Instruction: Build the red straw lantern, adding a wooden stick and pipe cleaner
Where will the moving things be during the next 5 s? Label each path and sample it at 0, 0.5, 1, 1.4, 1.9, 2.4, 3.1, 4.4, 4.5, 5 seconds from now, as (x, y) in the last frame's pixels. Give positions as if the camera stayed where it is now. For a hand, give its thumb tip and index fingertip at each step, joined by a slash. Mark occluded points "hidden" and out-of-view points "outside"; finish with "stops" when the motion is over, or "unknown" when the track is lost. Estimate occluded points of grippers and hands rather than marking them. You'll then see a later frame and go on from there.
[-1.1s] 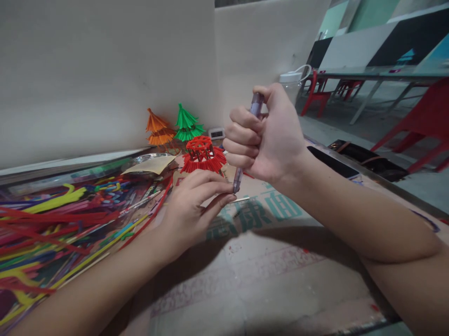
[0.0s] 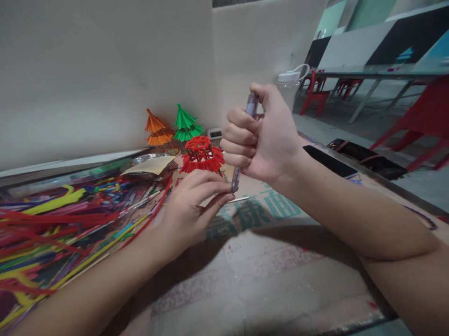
purple mechanical pencil: (243, 142) (244, 142) (249, 137) (250, 189) (243, 200) (250, 184) (244, 191) stops
left hand: (231, 195)/(235, 193) (230, 195)/(233, 192) (232, 203)/(233, 205) (231, 233)/(234, 217) (212, 236)/(234, 215) (211, 235)/(235, 216) (213, 235)/(234, 215) (218, 233)/(235, 214) (217, 236)/(235, 216) (220, 228)/(232, 215)
right hand: (248, 61)/(254, 124) (244, 75)/(259, 125) (234, 63)/(251, 118) (228, 198)/(219, 199) (231, 205)/(231, 205) (236, 195)/(236, 193) (233, 202)/(229, 204) stops

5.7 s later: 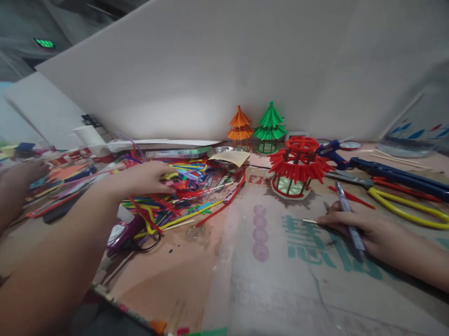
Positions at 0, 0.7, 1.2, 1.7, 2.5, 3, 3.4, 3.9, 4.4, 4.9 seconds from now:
bunch of colorful pipe cleaners: (200, 179) (165, 174) (158, 185) (157, 183) (164, 182) (207, 181) stops

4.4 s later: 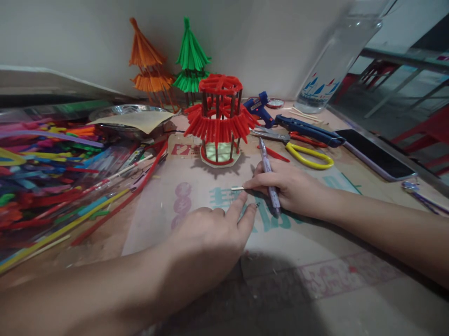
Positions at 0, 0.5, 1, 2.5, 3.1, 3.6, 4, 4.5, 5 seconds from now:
left hand: (228, 228)/(251, 204) (232, 228)/(251, 205) (232, 226)/(250, 205) (227, 226)/(244, 207) (212, 227)/(242, 208) (215, 224)/(242, 209) (226, 226)/(241, 208) (228, 228)/(242, 208) (217, 227)/(237, 213)

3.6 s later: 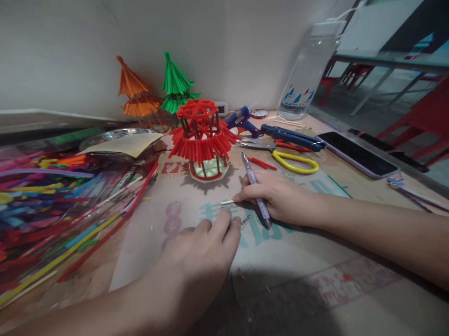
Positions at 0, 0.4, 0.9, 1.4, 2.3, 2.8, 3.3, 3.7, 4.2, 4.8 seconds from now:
left hand: (207, 243)/(234, 223) (217, 243)/(233, 222) (220, 245)/(233, 221) (209, 245)/(230, 227) (214, 235)/(230, 225) stops

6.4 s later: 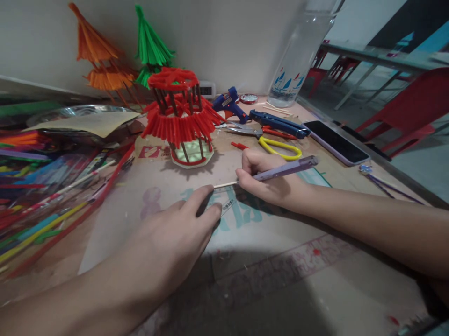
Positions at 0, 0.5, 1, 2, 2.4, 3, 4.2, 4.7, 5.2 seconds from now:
purple mechanical pencil: (279, 171) (279, 173) (279, 175) (280, 175) (279, 175) (280, 176) (291, 172) (295, 148) (318, 187)
left hand: (195, 220)/(216, 207) (198, 220)/(216, 207) (198, 221)/(218, 206) (199, 222)/(216, 208) (202, 222)/(218, 207) (201, 221)/(218, 207) (206, 216)/(214, 212) (130, 176)/(133, 192) unknown
right hand: (237, 174)/(251, 178) (236, 174)/(251, 179) (235, 175)/(250, 179) (236, 174)/(251, 178) (236, 174)/(251, 180) (235, 174)/(251, 180) (236, 165)/(240, 170) (262, 136)/(252, 155) unknown

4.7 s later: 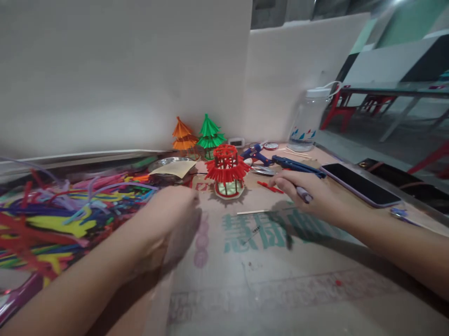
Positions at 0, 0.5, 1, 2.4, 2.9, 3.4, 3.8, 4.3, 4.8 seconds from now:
purple mechanical pencil: (298, 190) (309, 214) (326, 254) hidden hidden (279, 220) (274, 187) (266, 207) (260, 211)
bunch of colorful pipe cleaners: (63, 210) (63, 210) (63, 210) (100, 197) (103, 201) stops

